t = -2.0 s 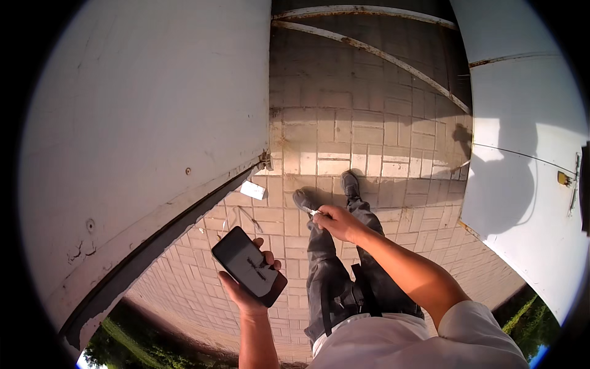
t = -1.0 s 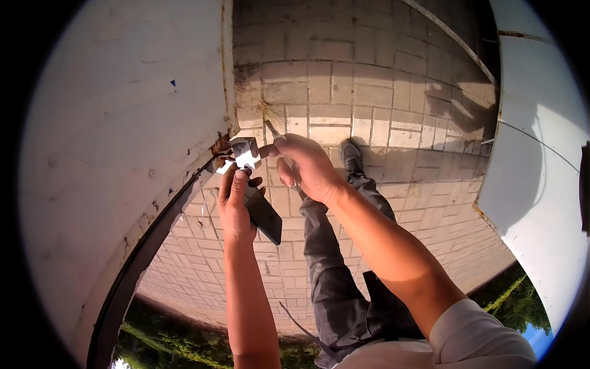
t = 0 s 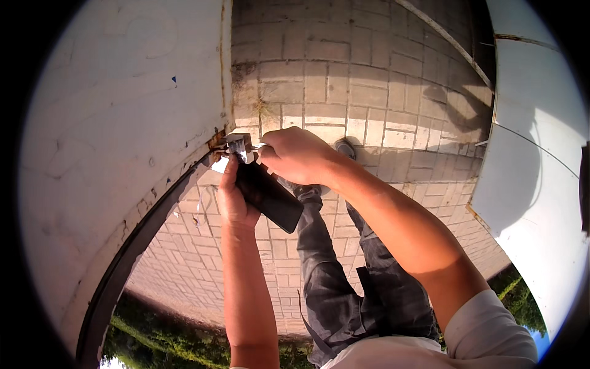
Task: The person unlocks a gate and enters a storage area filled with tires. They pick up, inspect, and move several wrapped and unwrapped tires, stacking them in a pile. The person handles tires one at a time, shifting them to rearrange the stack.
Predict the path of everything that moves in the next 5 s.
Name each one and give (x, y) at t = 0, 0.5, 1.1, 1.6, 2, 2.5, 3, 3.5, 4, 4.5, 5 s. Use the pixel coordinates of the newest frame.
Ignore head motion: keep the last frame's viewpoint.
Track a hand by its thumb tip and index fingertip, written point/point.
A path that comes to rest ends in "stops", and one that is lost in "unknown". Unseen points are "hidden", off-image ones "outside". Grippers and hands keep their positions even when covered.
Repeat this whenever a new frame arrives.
black smartphone: (270, 196) (275, 223) (326, 341) (256, 361) (158, 363) (161, 357) (223, 353) (267, 308) (296, 270) (257, 123) (256, 116)
silver padlock: (240, 146) (239, 148) (256, 147) (253, 134) (250, 129) (247, 157) (248, 160) (247, 167) (234, 153) stops
gray metal hinged side panel: (134, 249) (134, 249) (134, 249) (134, 249) (134, 249) (134, 249) (134, 249) (134, 249) (134, 249) (110, 308) (117, 298)
left hand: (231, 158)/(250, 151) (234, 188)/(256, 178) (287, 325)/(332, 307) unknown
right hand: (265, 151)/(279, 157) (254, 146)/(261, 167) (280, 146)/(285, 157) (255, 126)/(265, 140) (251, 146)/(259, 132) (234, 146)/(247, 155) (239, 156)/(247, 161) (249, 155)/(258, 154) (363, 276)/(285, 282) (269, 105)/(240, 124) (277, 92)/(241, 106)

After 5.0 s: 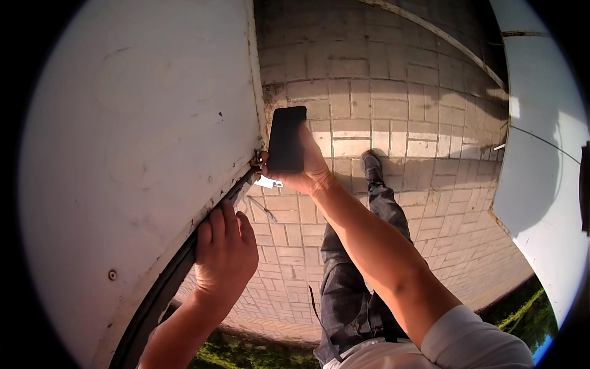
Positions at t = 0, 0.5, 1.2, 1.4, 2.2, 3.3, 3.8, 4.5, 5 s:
black smartphone: (287, 140) (284, 164) outside outside hidden hidden hidden hidden hidden
gray metal hinged side panel: (171, 281) (178, 294) outside outside outside outside outside outside hidden
hooked metal prop rod: hidden hidden hidden hidden hidden hidden (59, 168) outside hidden
left hand: (238, 233)/(235, 216) (270, 259)/(250, 250) (308, 320)/(297, 307) (305, 333)/(298, 316) outside outside outside outside outside
right hand: (302, 120)/(274, 132) (299, 173)/(273, 174) outside outside unknown

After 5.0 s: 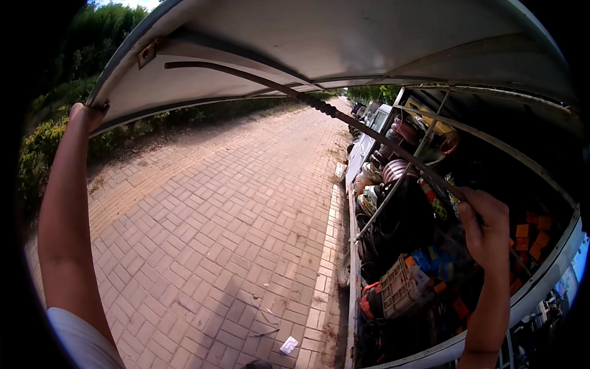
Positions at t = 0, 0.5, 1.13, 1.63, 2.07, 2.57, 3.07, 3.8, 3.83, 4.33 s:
gray metal hinged side panel: (295, 42) (305, 55) (273, 77) (426, 84) stops
hooked metal prop rod: (369, 131) (364, 138) (372, 154) hidden hidden hidden hidden hidden hidden hidden
left hand: (86, 101)/(95, 103) (89, 122)/(99, 125) (90, 131)/(101, 127) unknown
right hand: (462, 203)/(458, 190) (458, 208)/(456, 197) (459, 231)/(463, 208) outside (316, 368)/outside (374, 271)/(364, 268) (428, 220)/(423, 214) (530, 200)/(532, 200) stops

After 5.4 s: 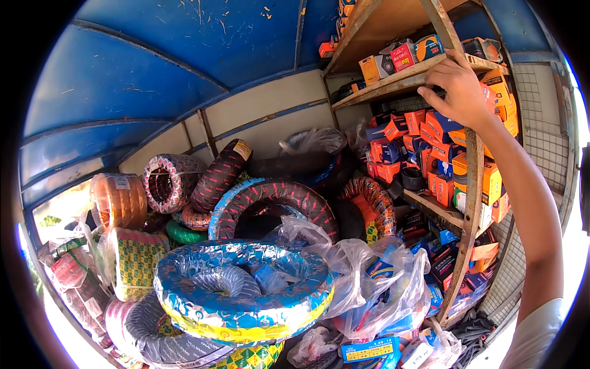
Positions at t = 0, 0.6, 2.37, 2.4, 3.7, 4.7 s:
blue and yellow foil-wrapped tire: (243, 289) (243, 289) (148, 263) (141, 263) (153, 257) (153, 257)
black wrapped tire with red dashes: (279, 208) (279, 208) hidden hidden (266, 235) (266, 199)
right hand: (426, 90)/(439, 90) (429, 86)/(439, 85) (188, 264)/(175, 212) (180, 264)/(164, 213) (260, 213)/(270, 205) (279, 130)/(257, 132)

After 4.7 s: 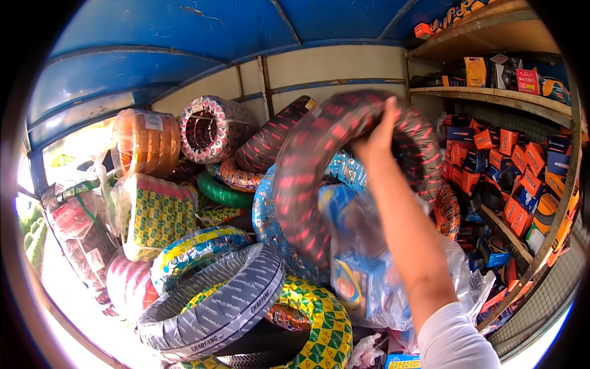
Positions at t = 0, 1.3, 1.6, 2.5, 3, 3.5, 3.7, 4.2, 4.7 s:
black wrapped tire with red dashes: (355, 175) (177, 233) stops
light blue wrapped tire: (304, 214) (304, 214) (304, 214) (304, 214) (304, 214) (304, 214) (304, 214) (304, 214) (318, 213)
clear plastic bag of blue boxes: (369, 258) (369, 258) (232, 247) (258, 202) (437, 189) (446, 264) (450, 268) (451, 251) (451, 251)
right hand: (397, 99)/(363, 92) (318, 261)/(321, 211) (291, 270)/(284, 233) (270, 167)/(276, 150) (438, 110)/(435, 102) (448, 230)/(451, 222) (446, 236)/(448, 235) (348, 256)/(356, 242) (268, 233)/(281, 228)

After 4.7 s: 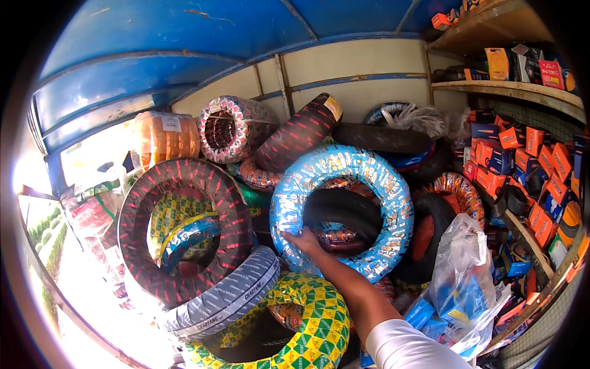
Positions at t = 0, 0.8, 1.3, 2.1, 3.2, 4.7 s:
light blue wrapped tire: (341, 214) (373, 210) (465, 245) (472, 257) (463, 229) (463, 229)
orange foil-wrapped tire: (260, 176) (260, 176) (260, 176) (260, 176) (260, 176) (298, 171)
right hand: (291, 232)/(304, 226) (388, 177)/(370, 168) (534, 168)/(489, 165) (526, 267)/(539, 241) (351, 200)/(354, 194) (317, 177)/(296, 171)

